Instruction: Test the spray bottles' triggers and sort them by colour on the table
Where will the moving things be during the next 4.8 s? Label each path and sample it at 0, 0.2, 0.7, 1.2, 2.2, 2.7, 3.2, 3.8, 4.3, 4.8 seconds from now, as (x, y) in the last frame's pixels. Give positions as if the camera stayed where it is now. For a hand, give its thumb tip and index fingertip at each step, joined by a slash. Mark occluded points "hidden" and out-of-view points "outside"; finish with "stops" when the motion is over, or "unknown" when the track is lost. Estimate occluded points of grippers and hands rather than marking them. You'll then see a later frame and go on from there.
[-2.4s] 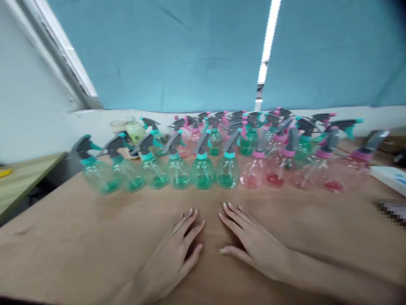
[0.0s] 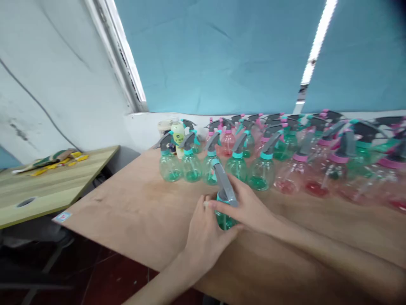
green spray bottle with grey head: (226, 206) (267, 209) (336, 213) (344, 195) (346, 196) stops
left hand: (238, 223)/(224, 197) (291, 238)/(256, 192) (342, 252)/(327, 195) (285, 226)/(289, 203) (286, 225)/(289, 202) stops
right hand: (208, 204)/(210, 175) (249, 189)/(247, 171) (333, 193)/(313, 174) (343, 187)/(335, 178) (345, 187)/(357, 183) (343, 188)/(345, 179) (342, 191)/(345, 180) (338, 189)/(335, 180) (338, 190)/(323, 176) unknown

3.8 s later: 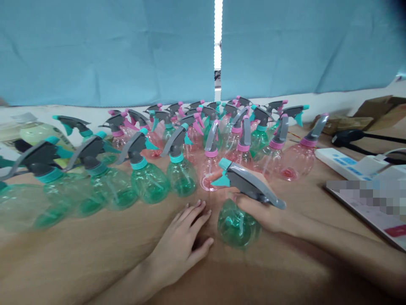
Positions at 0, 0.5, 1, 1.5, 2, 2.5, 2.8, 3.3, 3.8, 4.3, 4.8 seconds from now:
right hand: (235, 200)/(229, 193) (235, 202)/(219, 191) unknown

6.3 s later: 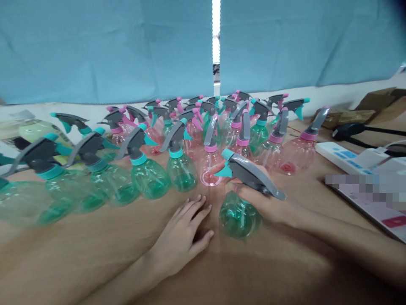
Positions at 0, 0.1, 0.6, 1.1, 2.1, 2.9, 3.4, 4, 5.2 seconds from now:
right hand: (236, 188)/(221, 177) (236, 189)/(220, 176) (238, 187)/(240, 186) (237, 188)/(236, 189) (233, 186)/(218, 173) (234, 187)/(223, 179) (237, 187)/(238, 185) (236, 185)/(244, 186) (232, 185)/(231, 182)

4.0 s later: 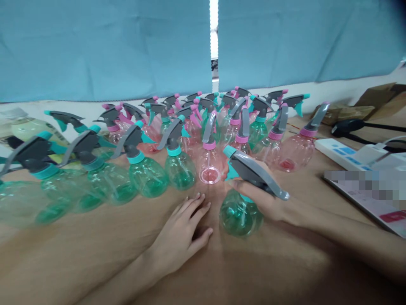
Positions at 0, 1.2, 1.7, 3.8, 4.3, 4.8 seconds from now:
green spray bottle with grey head: (241, 201) (236, 204) (193, 224) hidden outside outside
green spray bottle with grey head: (25, 201) (25, 201) (25, 201) (25, 211) outside outside
right hand: (235, 183)/(243, 184) (231, 183)/(230, 180) (177, 198)/(170, 186) outside/(16, 195) outside outside

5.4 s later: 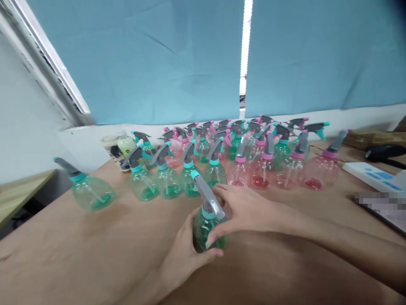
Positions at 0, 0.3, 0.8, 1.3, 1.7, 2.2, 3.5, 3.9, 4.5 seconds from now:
green spray bottle with grey head: (210, 222) (245, 217) (253, 204) (249, 193) (248, 191) (248, 188) (250, 187) (250, 191) (250, 191)
left hand: (220, 249)/(206, 207) (253, 243)/(234, 205) (265, 239)/(240, 194) (245, 241)/(234, 203) (241, 239)/(233, 208) stops
right hand: (207, 241)/(208, 207) (227, 208)/(227, 182) (237, 184)/(236, 177) (241, 182)/(236, 180) (239, 182)/(238, 181) (240, 184)/(238, 179) (242, 181)/(241, 180) (240, 183)/(233, 177) (241, 183)/(234, 177)

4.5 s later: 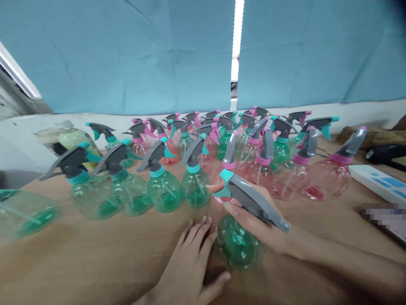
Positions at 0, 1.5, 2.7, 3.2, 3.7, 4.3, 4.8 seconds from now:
right hand: (227, 209)/(217, 198) (232, 208)/(230, 210) (227, 206)/(209, 191) (223, 209)/(212, 189) (226, 208)/(215, 196) (231, 212)/(215, 194) (235, 215)/(220, 198)

